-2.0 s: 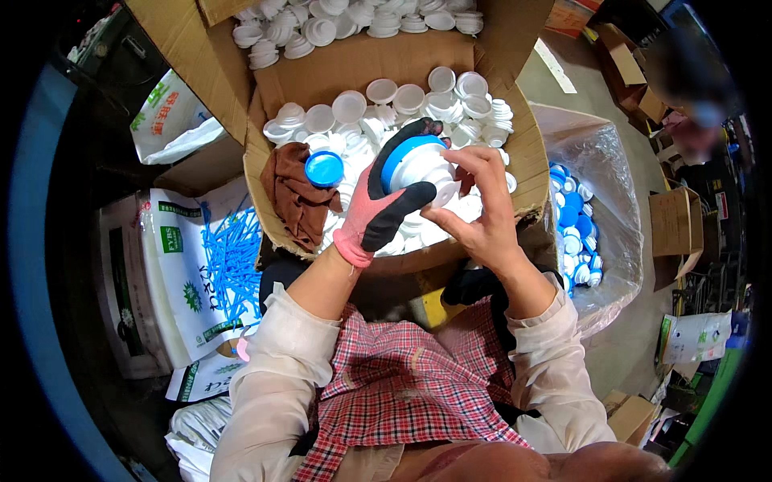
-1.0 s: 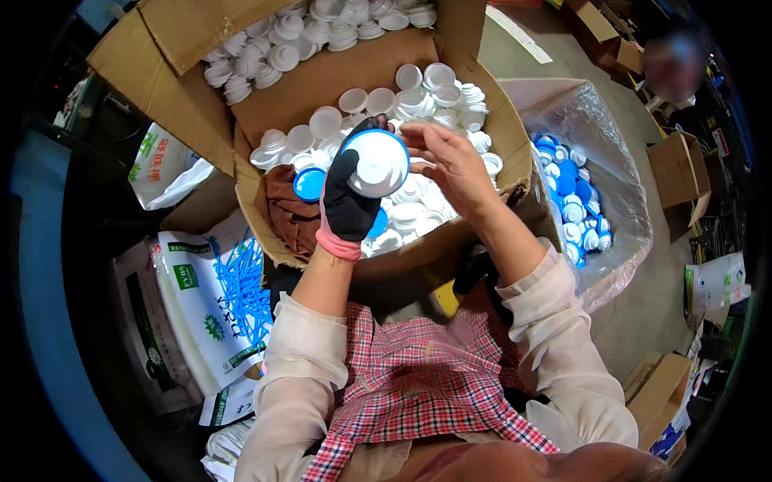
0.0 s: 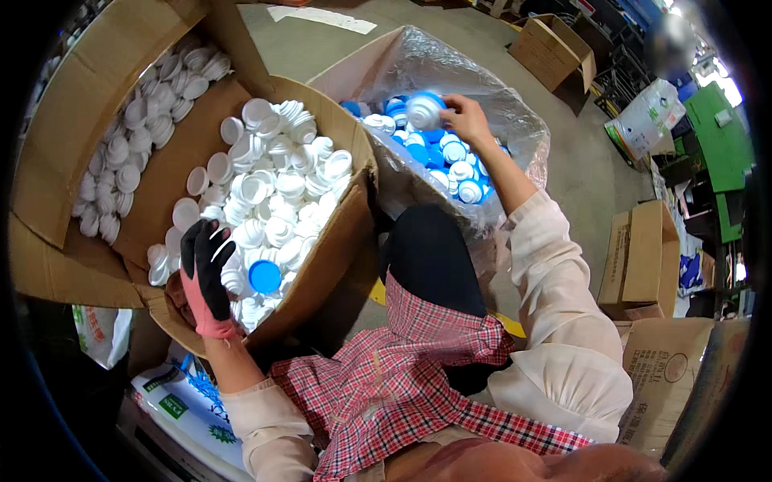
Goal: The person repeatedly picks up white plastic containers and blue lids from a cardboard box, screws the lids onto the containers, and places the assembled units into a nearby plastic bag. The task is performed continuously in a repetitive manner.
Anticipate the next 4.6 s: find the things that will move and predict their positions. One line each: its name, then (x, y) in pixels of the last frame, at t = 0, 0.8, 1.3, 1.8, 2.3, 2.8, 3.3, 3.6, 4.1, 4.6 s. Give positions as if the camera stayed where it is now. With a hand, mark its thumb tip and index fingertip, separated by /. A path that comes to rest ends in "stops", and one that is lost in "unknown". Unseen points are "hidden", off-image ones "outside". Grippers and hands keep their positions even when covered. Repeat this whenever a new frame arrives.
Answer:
blue plastic lid: (265, 277) (265, 277) (224, 259) (178, 267) (182, 255) (199, 252) (193, 250) (189, 254) (224, 223) (245, 210)
white ribbed plastic container: hidden hidden hidden hidden (223, 207) (211, 246) (203, 259) (203, 261) (237, 234) (255, 226)
left hand: (202, 237)/(208, 220) (185, 251)/(188, 246) (204, 267)/(190, 269) (198, 271)/(172, 245) (151, 267)/(171, 227) (181, 264)/(186, 223) (199, 263)/(185, 227) (195, 272)/(182, 232) (242, 252)/(221, 228) (231, 245)/(233, 224)
right hand: (437, 121)/(435, 111) (293, 214)/(281, 204) (231, 236)/(235, 233) (278, 237)/(268, 236) (235, 233)/(219, 179) (227, 270)/(198, 225) (224, 278)/(190, 242) (226, 280)/(188, 247) (220, 188)/(234, 209) (259, 230)/(252, 194)

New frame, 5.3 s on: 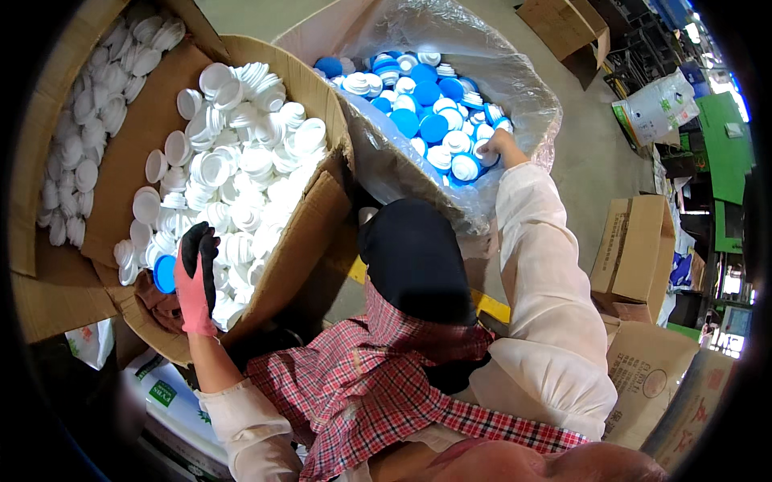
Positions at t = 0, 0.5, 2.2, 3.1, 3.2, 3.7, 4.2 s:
blue plastic lid: (166, 274) (166, 274) (146, 241) (191, 228) (190, 228) (179, 218) (187, 203)
white ribbed plastic container: hidden hidden (193, 205) (164, 266) (163, 267) (158, 269) (178, 244)
left hand: (207, 238)/(208, 225) (132, 259)/(138, 244) (103, 301)/(110, 249) (194, 264)/(143, 246) (194, 266)/(143, 248) (162, 289)/(150, 241) (178, 267)/(161, 237)
right hand: (480, 153)/(496, 143) (355, 118)/(348, 108) (207, 235)/(190, 189) (193, 279)/(143, 253) (193, 279)/(143, 256) (178, 294)/(142, 229) (182, 270)/(162, 215)

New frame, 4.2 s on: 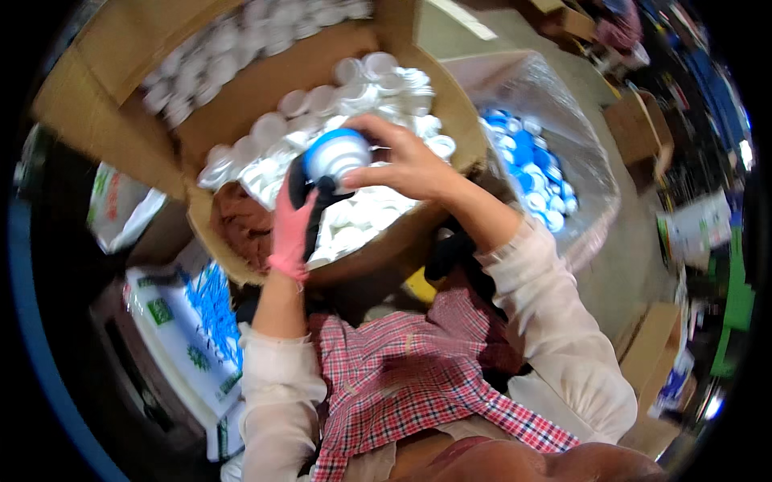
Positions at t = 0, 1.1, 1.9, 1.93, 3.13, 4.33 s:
brown cloth: (244, 225) (244, 225) (244, 225) (244, 225) (244, 225) (319, 178)
left hand: (325, 183)/(310, 153) (331, 174)/(328, 168) (157, 315)/(159, 307) (159, 315)/(160, 308) (278, 295)/(266, 283) (270, 170)/(269, 152)
right hand: (349, 180)/(346, 131) (532, 172)/(532, 167) (328, 294)/(320, 281) (324, 263)/(317, 250) (334, 255)/(339, 248) (328, 165)/(318, 141)

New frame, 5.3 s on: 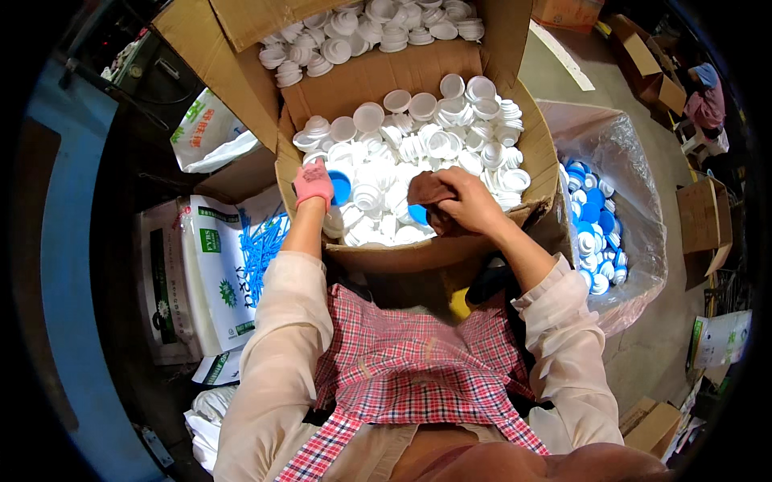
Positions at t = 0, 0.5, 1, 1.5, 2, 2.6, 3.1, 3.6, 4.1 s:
blue plastic lid: (337, 188) (379, 169) (326, 147) (345, 143) (372, 161) (365, 147) (385, 160) (375, 148) (389, 152)
white ribbed plastic container: hidden hidden hidden hidden (419, 156) (456, 155) stops
brown cloth: (434, 198) (402, 188) (384, 180) (384, 213) stops
left hand: (327, 181)/(322, 167) (359, 149)/(391, 144) (294, 133)/(323, 123) (300, 121)/(346, 105) (349, 134)/(378, 128) (323, 128)/(355, 105) (340, 129)/(393, 129) (333, 127)/(377, 115) (357, 131)/(396, 128)
right hand: (441, 199)/(433, 177) (400, 213)/(391, 194) (384, 192)/(387, 161) (472, 176)/(471, 166) (422, 182)/(412, 134) (483, 154)/(453, 131) (467, 160)/(460, 134) (449, 169)/(448, 135) (448, 182)/(456, 129)

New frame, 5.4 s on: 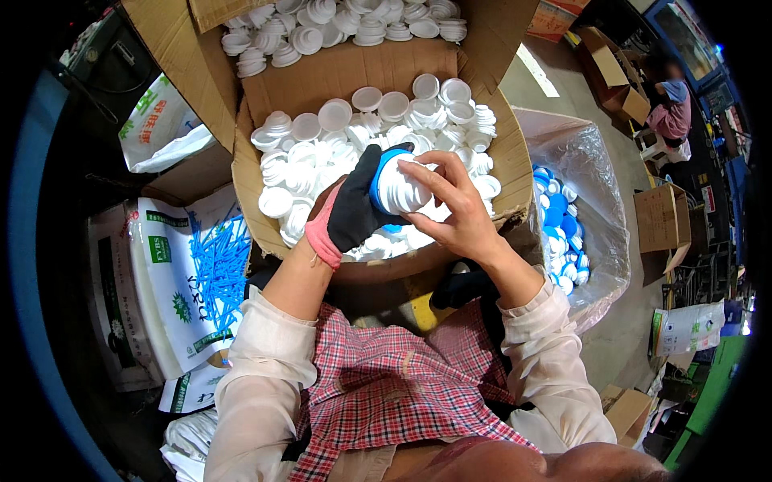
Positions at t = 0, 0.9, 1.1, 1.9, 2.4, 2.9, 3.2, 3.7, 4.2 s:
blue plastic lid: (385, 177) (417, 157) (421, 153) (439, 155) (426, 164) (422, 163) (414, 174) (503, 171) hidden
white ribbed plastic container: (405, 184) (419, 173) (419, 169) (443, 174) (443, 179) (429, 187) (430, 192) (518, 175) (571, 261)
left hand: (410, 203)/(405, 163) (393, 185)/(393, 162) (405, 181)/(404, 158) (425, 176)/(424, 173) (419, 175)/(415, 178) (429, 197)/(424, 149) (436, 211)/(428, 162) (413, 186)/(426, 173) (414, 181)/(413, 178)
right hand: (417, 216)/(403, 167) (422, 190)/(428, 145) (422, 185)/(424, 146) (453, 161)/(442, 147) (434, 210)/(449, 157) (427, 217)/(437, 168) (418, 216)/(440, 167) (505, 199)/(525, 160) (563, 262)/(576, 253)

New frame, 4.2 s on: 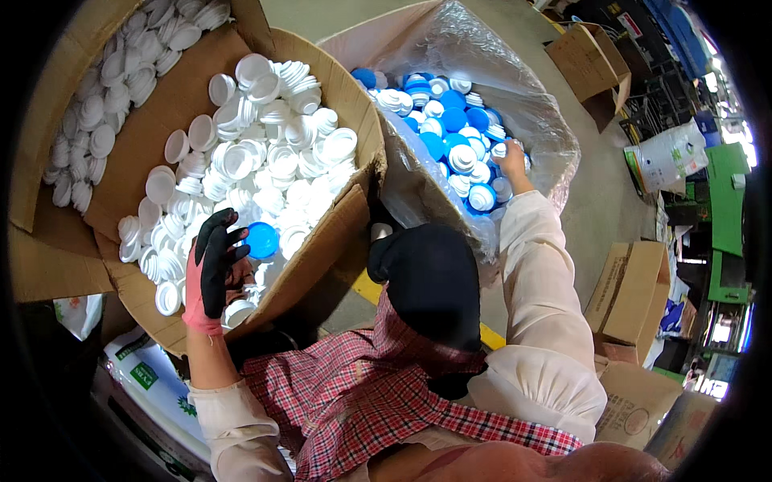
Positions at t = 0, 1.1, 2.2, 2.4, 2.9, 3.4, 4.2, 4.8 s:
blue plastic lid: (259, 240) (216, 229) (144, 266) (179, 285) (168, 278) (177, 281) (182, 248) (202, 235)
white ribbed plastic container: hidden hidden (205, 238) (222, 225) (198, 252) (187, 283) (207, 257) (222, 244)
left hand: (221, 229)/(231, 214) (202, 233)/(208, 226) (122, 268)/(138, 216) (134, 261)/(169, 229) (131, 265)/(161, 219) (191, 274)/(178, 235) (208, 281)/(196, 242) (200, 264)/(205, 230)
right hand: (493, 158)/(503, 142) (311, 220)/(294, 209) (212, 232)/(208, 221) (219, 220)/(218, 193) (206, 272)/(183, 221) (217, 297)/(167, 272) (202, 254)/(198, 215) (227, 235)/(219, 204)

